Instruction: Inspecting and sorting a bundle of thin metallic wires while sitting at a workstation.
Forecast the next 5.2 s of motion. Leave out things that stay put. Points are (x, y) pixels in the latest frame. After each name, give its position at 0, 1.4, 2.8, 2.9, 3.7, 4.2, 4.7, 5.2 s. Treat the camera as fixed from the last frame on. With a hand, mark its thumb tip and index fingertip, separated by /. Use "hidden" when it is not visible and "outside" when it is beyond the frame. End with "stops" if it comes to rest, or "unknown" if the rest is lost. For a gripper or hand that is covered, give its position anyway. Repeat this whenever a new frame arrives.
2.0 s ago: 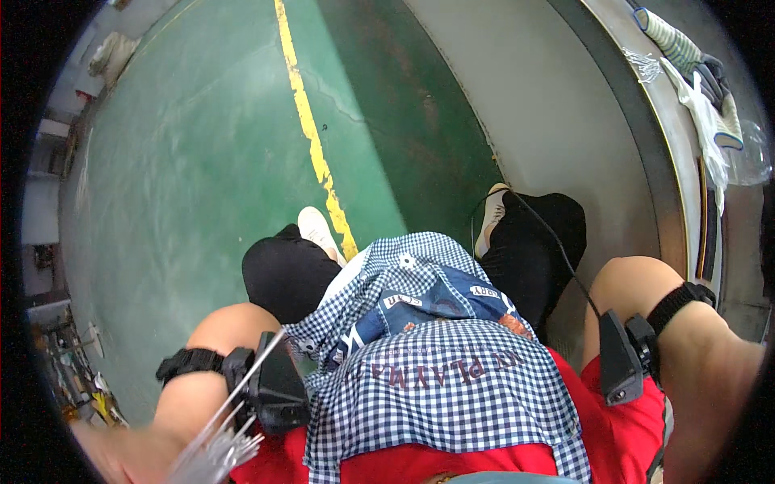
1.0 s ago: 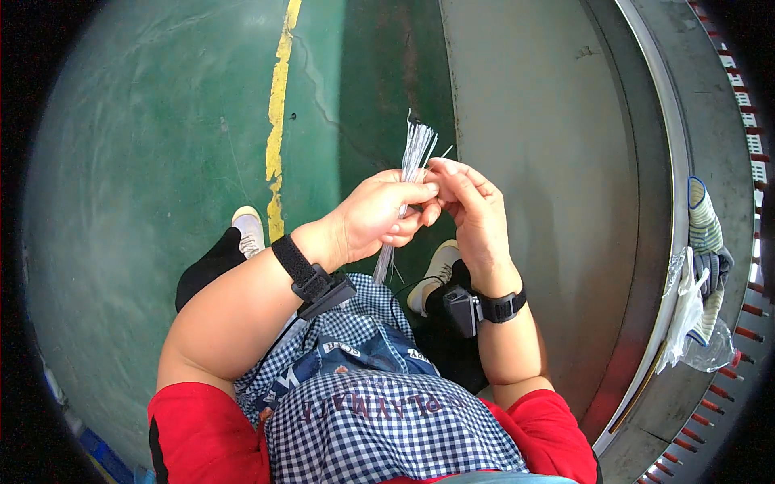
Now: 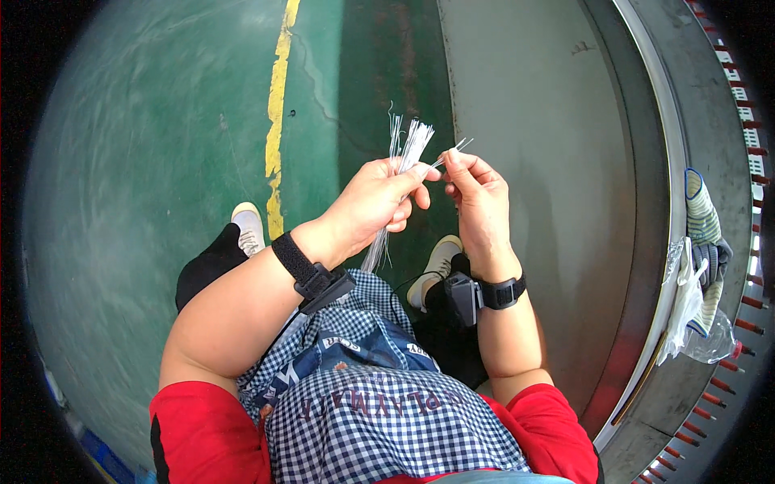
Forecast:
bundle of thin silver wires: (396, 191) (374, 127) (380, 94) (378, 103) (418, 156) (431, 181) (424, 175) (424, 182)
pair of thin silver wire strands: hidden hidden hidden hidden hidden hidden (455, 147) (504, 146)
left hand: (426, 169)/(438, 183) (380, 82)/(389, 124) (383, 53)/(408, 79) (396, 60)/(418, 86) (433, 123)/(449, 147) (458, 161)/(462, 174) (449, 153)/(459, 175) (449, 163)/(455, 184)
right hand: (451, 155)/(444, 159) (382, 192)/(376, 205) (449, 156)/(387, 170) (449, 158)/(389, 162) (461, 147)/(431, 146) (461, 146)/(449, 146) (463, 143)/(454, 145) (543, 138)/(534, 137)

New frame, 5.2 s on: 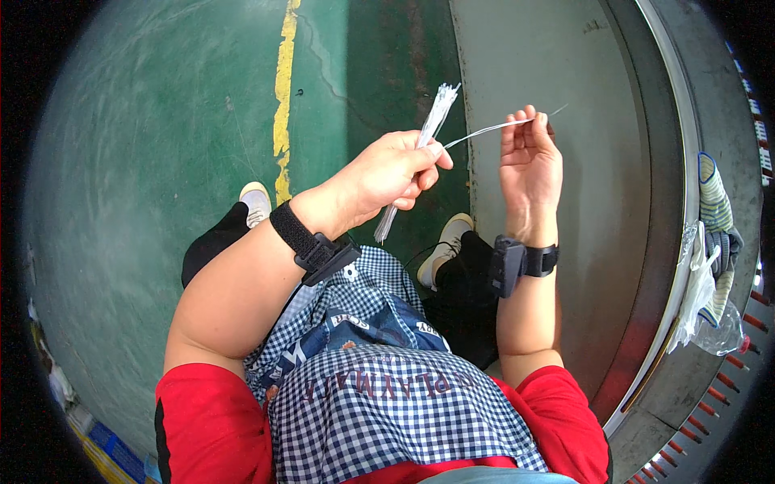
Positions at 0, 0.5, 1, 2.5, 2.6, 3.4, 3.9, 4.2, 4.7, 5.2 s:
bundle of thin silver wires: (414, 163) (393, 132) (382, 121) (378, 109) (375, 106) (387, 111) stops
pair of thin silver wire strands: (499, 126) (449, 165) (473, 147) (423, 167) (423, 166) (430, 173) (435, 180) (438, 183) (440, 183) (432, 181)
left hand: (439, 145)/(446, 165) (431, 120)/(439, 122) (425, 112)/(429, 114) (421, 98)/(423, 107) (416, 93)/(421, 103) (427, 102)/(439, 103) (423, 103)/(434, 100) (432, 117)/(440, 116) (430, 119)/(433, 119) (436, 115)/(433, 122)
right hand: (542, 117)/(534, 115) (460, 133)/(449, 134) (485, 125)/(476, 125) (421, 150)/(423, 158) (421, 152)/(423, 160) (433, 143)/(424, 147) (441, 140)/(427, 144) (445, 140)/(432, 148) (445, 140)/(434, 148) (438, 144)/(427, 149)

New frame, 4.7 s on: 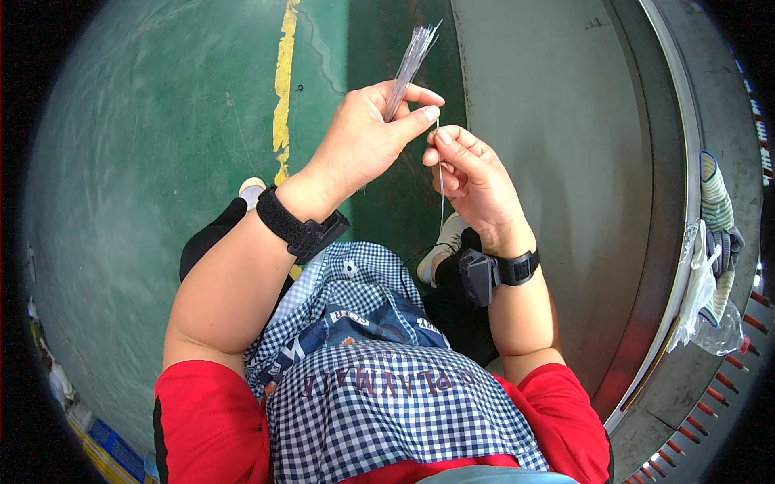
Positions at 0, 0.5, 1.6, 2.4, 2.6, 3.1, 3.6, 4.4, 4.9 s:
bundle of thin silver wires: (391, 109) (391, 107) (441, 186) (372, 89) (372, 91) (377, 97) (370, 87) (393, 116) (385, 111)
pair of thin silver wire strands: (441, 178) (434, 176) (454, 124) (436, 132) (421, 121) (421, 123) (428, 109) (437, 101) (430, 99)
left hand: (432, 114)/(435, 114) (437, 109)/(435, 116) (453, 183)/(464, 175) (412, 79)/(413, 84) (411, 80)/(412, 85) (417, 85)/(419, 92) (412, 78)/(410, 85) (445, 116)/(439, 123) (439, 106)/(435, 118)
right hand: (447, 134)/(436, 143) (440, 138)/(428, 143) (468, 121)/(447, 125) (448, 133)/(439, 142) (428, 151)/(423, 156) (425, 157)/(424, 166) (448, 134)/(442, 143) (451, 132)/(446, 138) (436, 137)/(445, 129)

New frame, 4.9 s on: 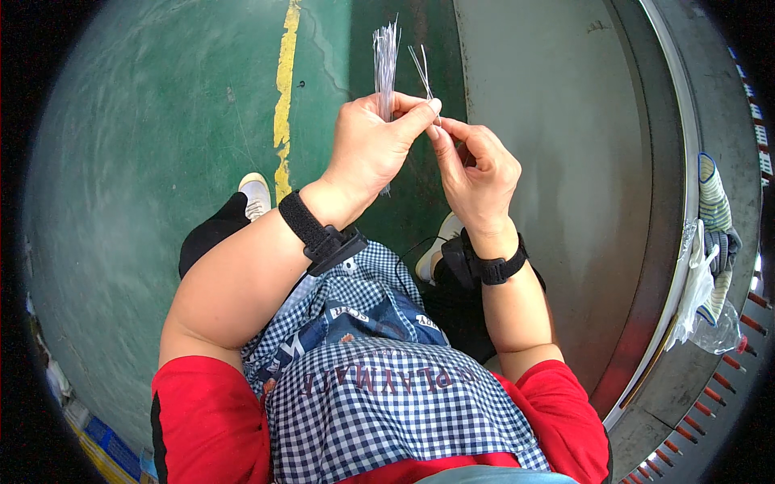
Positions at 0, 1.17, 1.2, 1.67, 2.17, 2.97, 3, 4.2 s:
pair of thin silver wire strands: (430, 97) (435, 103) (434, 103) (433, 103) (438, 109) (431, 123) (428, 123) (422, 129)
left hand: (440, 105)/(435, 116) (435, 106)/(438, 119) (435, 107)/(438, 120) (435, 102)/(432, 111) (444, 105)/(437, 111) (433, 93)/(429, 101) (431, 91)/(427, 100) (433, 84)/(423, 96)
right hand: (435, 134)/(444, 127) (451, 129)/(432, 139) (453, 129)/(431, 140) (443, 133)/(429, 138) (436, 132)/(433, 136) (425, 141)/(419, 146) (424, 141)/(418, 148) (422, 145)/(404, 160)

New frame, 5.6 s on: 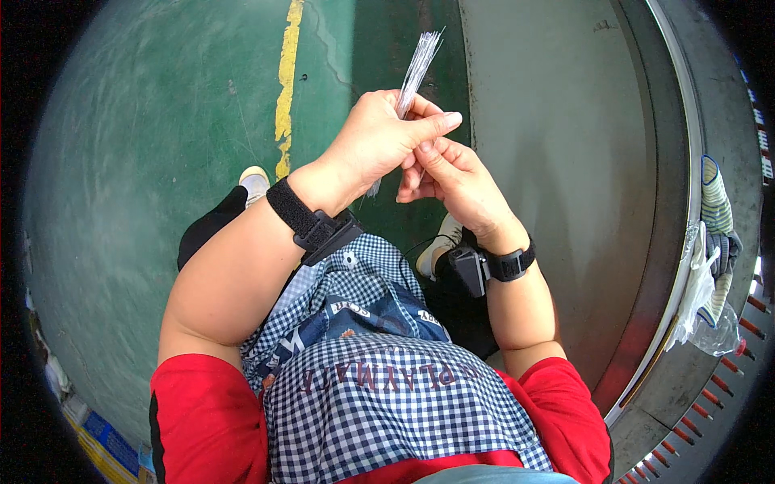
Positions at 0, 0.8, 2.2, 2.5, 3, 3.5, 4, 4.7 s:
bundle of thin silver wires: (400, 114) (403, 118) (372, 76) (406, 113) (373, 106) (366, 105) (373, 104) (375, 109)
pair of thin silver wire strands: (429, 155) (430, 160) (421, 101) (445, 139) (415, 136) (409, 137) (414, 139) (417, 144)
left hand: (459, 120)/(441, 130) (459, 123)/(440, 133) (422, 52)/(419, 76) (456, 112)/(446, 129) (428, 98)/(414, 112) (418, 100)/(405, 115) (424, 100)/(410, 114) (427, 104)/(414, 117)
right hand: (423, 142)/(407, 166) (424, 139)/(407, 165) (434, 132)/(407, 143) (446, 133)/(422, 142) (421, 118)/(398, 128) (412, 119)/(390, 129) (418, 117)/(392, 120) (422, 122)/(396, 125)

